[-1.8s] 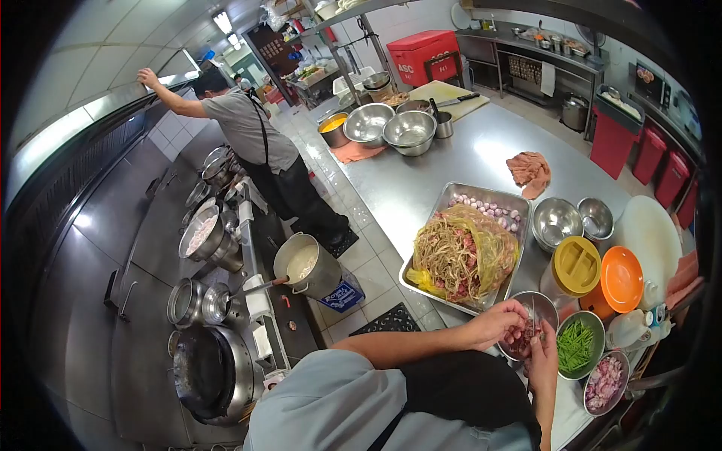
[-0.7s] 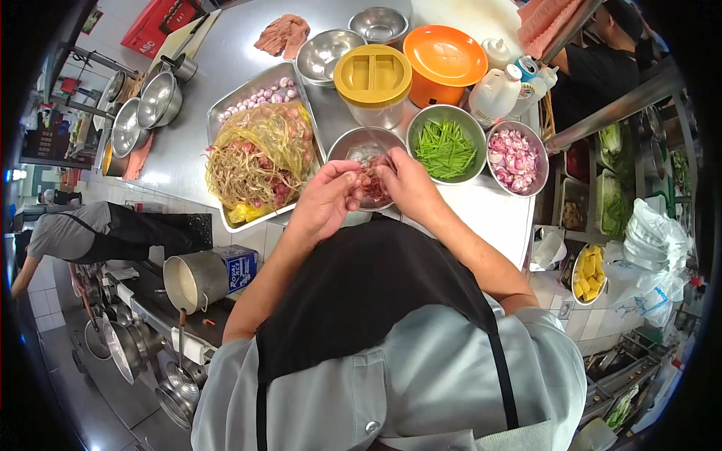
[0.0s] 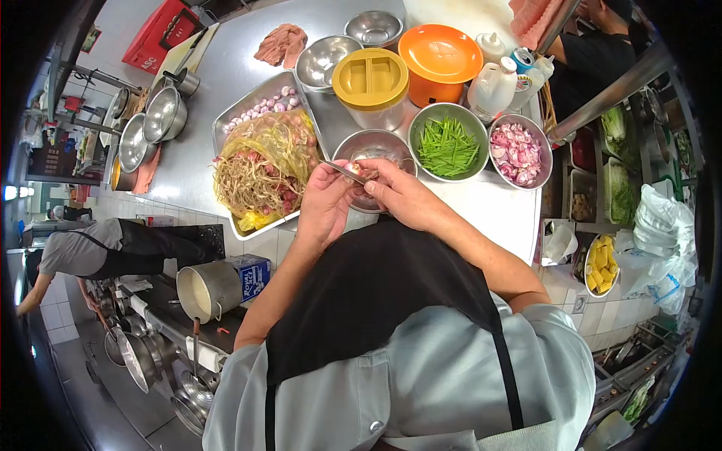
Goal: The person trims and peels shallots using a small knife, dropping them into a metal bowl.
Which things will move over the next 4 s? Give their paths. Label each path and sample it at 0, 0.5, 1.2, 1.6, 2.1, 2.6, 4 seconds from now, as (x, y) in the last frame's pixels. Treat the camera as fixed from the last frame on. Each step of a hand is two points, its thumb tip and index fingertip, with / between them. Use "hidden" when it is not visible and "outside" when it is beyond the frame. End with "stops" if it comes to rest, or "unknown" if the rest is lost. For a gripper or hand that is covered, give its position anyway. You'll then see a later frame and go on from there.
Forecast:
small paring knife: (350, 175) (349, 171) (363, 164) (366, 164) (357, 173) (355, 165) (357, 166)
right hand: (370, 187)/(361, 168) (368, 184)/(359, 172) (377, 172)/(368, 176) (384, 175)/(386, 174) (376, 185)/(367, 160) (374, 179)/(359, 166) (377, 184)/(367, 158)

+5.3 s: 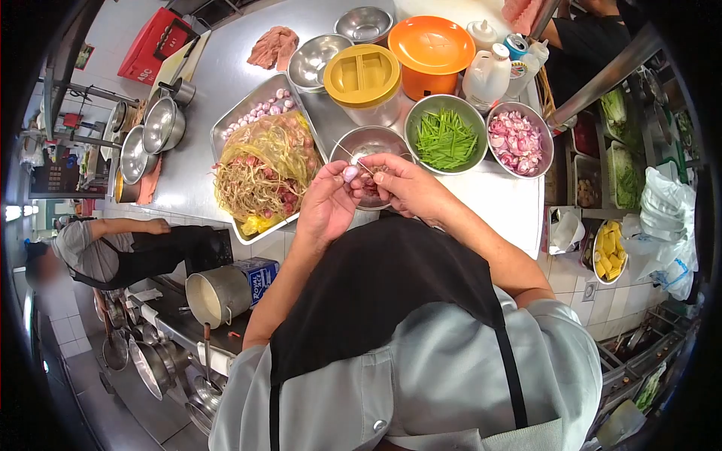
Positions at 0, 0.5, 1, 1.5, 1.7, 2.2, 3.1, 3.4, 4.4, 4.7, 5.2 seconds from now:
small paring knife: (360, 163) (363, 160) (356, 173) (358, 168) (367, 158) (358, 165) (371, 154) (354, 173) (383, 171) (373, 178) (375, 181)
left hand: (339, 173)/(345, 163) (348, 175)/(346, 162) (347, 175)/(343, 164) (348, 174)/(347, 163) (343, 175)/(345, 161) (347, 173)/(346, 161) (341, 174)/(347, 158) (341, 172)/(348, 159) (255, 145)/(263, 141) (281, 179)/(284, 173) (299, 179)/(298, 170)
right hand: (376, 176)/(363, 166) (382, 177)/(372, 163) (374, 187)/(362, 171) (376, 179)/(363, 165) (383, 174)/(372, 162) (374, 178)/(364, 162) (389, 170)/(382, 145) (373, 185)/(360, 160) (395, 191)/(396, 161) (377, 195)/(382, 165) (376, 201)/(385, 177)

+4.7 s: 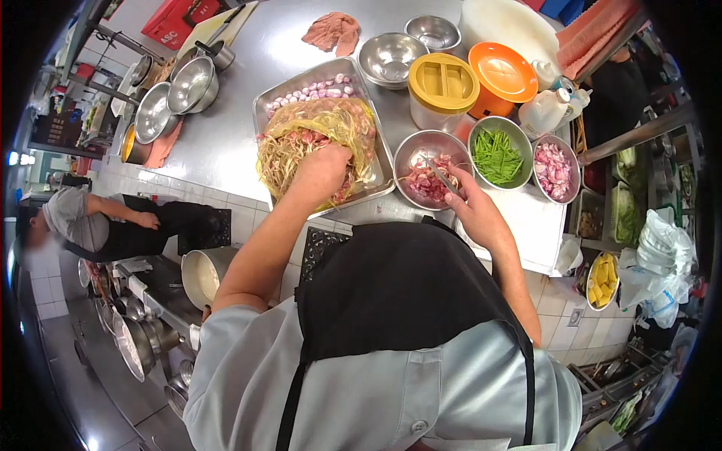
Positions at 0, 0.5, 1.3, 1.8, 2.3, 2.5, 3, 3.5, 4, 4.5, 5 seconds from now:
small paring knife: (444, 180) (445, 183) (452, 189) (444, 179) (447, 182) (452, 181) (448, 176) (447, 161) (427, 165) (430, 169) (438, 183)
small purple shallot: hidden hidden hidden (331, 143) (179, 56) (344, 103) (439, 174) (424, 165) (423, 170) (423, 172) (415, 172)
left hand: (340, 163)/(342, 158) (359, 167)/(359, 158) (352, 174)/(358, 161) (321, 141)/(329, 132) (174, 73)/(180, 47) (336, 107)/(350, 91) (437, 175)/(436, 175) (417, 163)/(419, 155) (423, 165)/(421, 156) (415, 167)/(418, 160) (412, 168)/(415, 161)
right hand: (449, 197)/(452, 170) (447, 202)/(453, 182) (450, 206)/(458, 188) (446, 200)/(452, 178) (445, 201)/(450, 180) (451, 194)/(455, 169) (444, 194)/(443, 180) (450, 185)/(452, 166) (434, 188)/(434, 171) (438, 191)/(432, 176) (446, 201)/(451, 181)

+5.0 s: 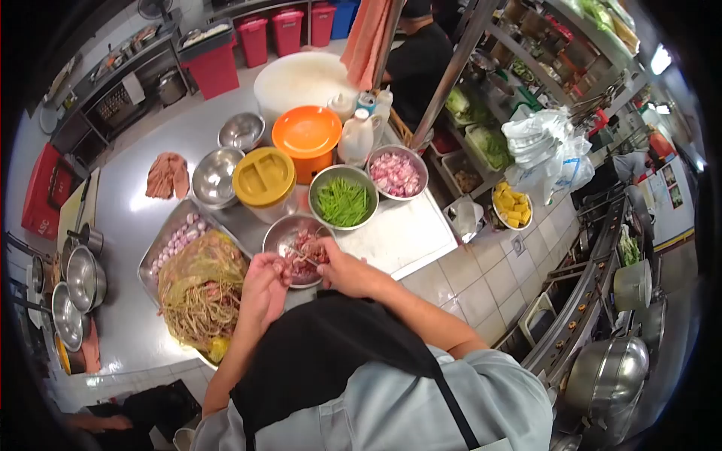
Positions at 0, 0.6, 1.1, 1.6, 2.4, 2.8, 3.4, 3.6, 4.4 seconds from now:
small paring knife: (307, 259) (301, 246) (296, 234) (295, 237) (294, 242) (288, 242) stops
small purple shallot: (282, 265) (297, 262) (298, 253) (296, 259) (293, 252) (285, 247) (281, 241) (279, 243) (291, 250)
left hand: (278, 264)/(277, 257) (295, 261)/(295, 263) (293, 261)/(286, 253) (303, 266)/(299, 258) (290, 256)/(290, 251) (281, 250)/(282, 242) (273, 247)/(270, 235) (273, 248)/(269, 237) (287, 256)/(278, 248)
right hand: (321, 268)/(316, 251) (298, 275)/(299, 266) (302, 256)/(306, 256) (295, 257)/(305, 263) (308, 257)/(296, 236) (304, 253)/(296, 255) (296, 254)/(286, 241) (295, 261)/(288, 243) (297, 255)/(292, 251)

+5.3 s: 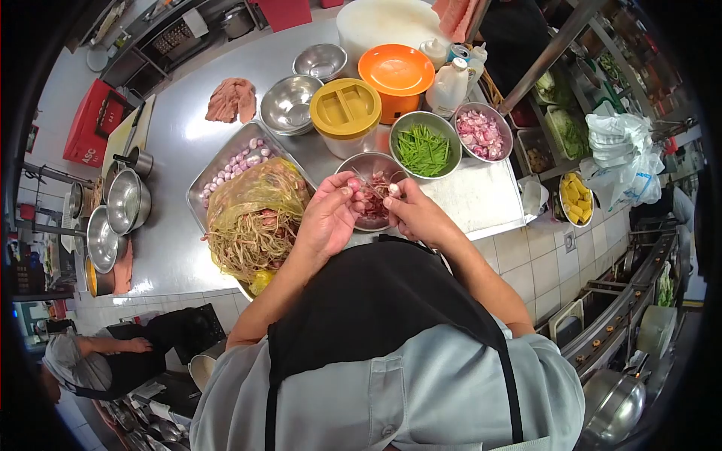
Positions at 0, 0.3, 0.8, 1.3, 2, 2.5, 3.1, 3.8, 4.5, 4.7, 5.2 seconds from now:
small purple shallot: (353, 185) (355, 188) (361, 191) (361, 189) (366, 190) (365, 192) (365, 198) (361, 191) stops
left hand: (347, 187)/(349, 175) (348, 189)/(350, 177) (353, 193)/(357, 185) (357, 191)/(358, 177) (361, 189)/(360, 177) (358, 195)/(360, 182) (359, 198)/(356, 186) (357, 192)/(359, 179) stops
right hand: (387, 198)/(388, 196) (387, 196)/(378, 189) (379, 200)/(369, 189) (382, 194)/(372, 186) (384, 195)/(371, 183) (391, 198)/(379, 186) (384, 209)/(372, 191) (389, 203)/(383, 187) (392, 198)/(380, 180) (391, 200)/(380, 183) (381, 204)/(373, 185)

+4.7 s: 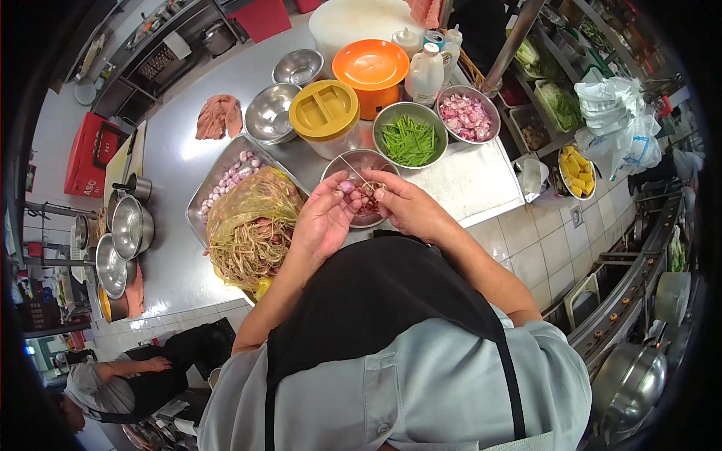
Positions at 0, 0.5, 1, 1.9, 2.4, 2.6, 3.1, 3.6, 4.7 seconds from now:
small paring knife: (359, 175) (349, 185) (348, 186) (351, 185) (348, 190) (353, 182) (358, 174) (350, 182) (349, 184)
left hand: (341, 188)/(344, 173) (341, 187)/(339, 181) (342, 192)/(336, 187) (342, 191)/(340, 184) (344, 191)/(341, 182) (342, 193)/(339, 184) (339, 189)/(339, 182) stops
right hand: (375, 194)/(364, 179) (366, 199)/(357, 181) (367, 202)/(355, 186) (366, 200)/(356, 181) (369, 202)/(358, 186) (368, 200)/(358, 186) (373, 191)/(366, 178) (367, 198)/(353, 189) (367, 198)/(359, 183)

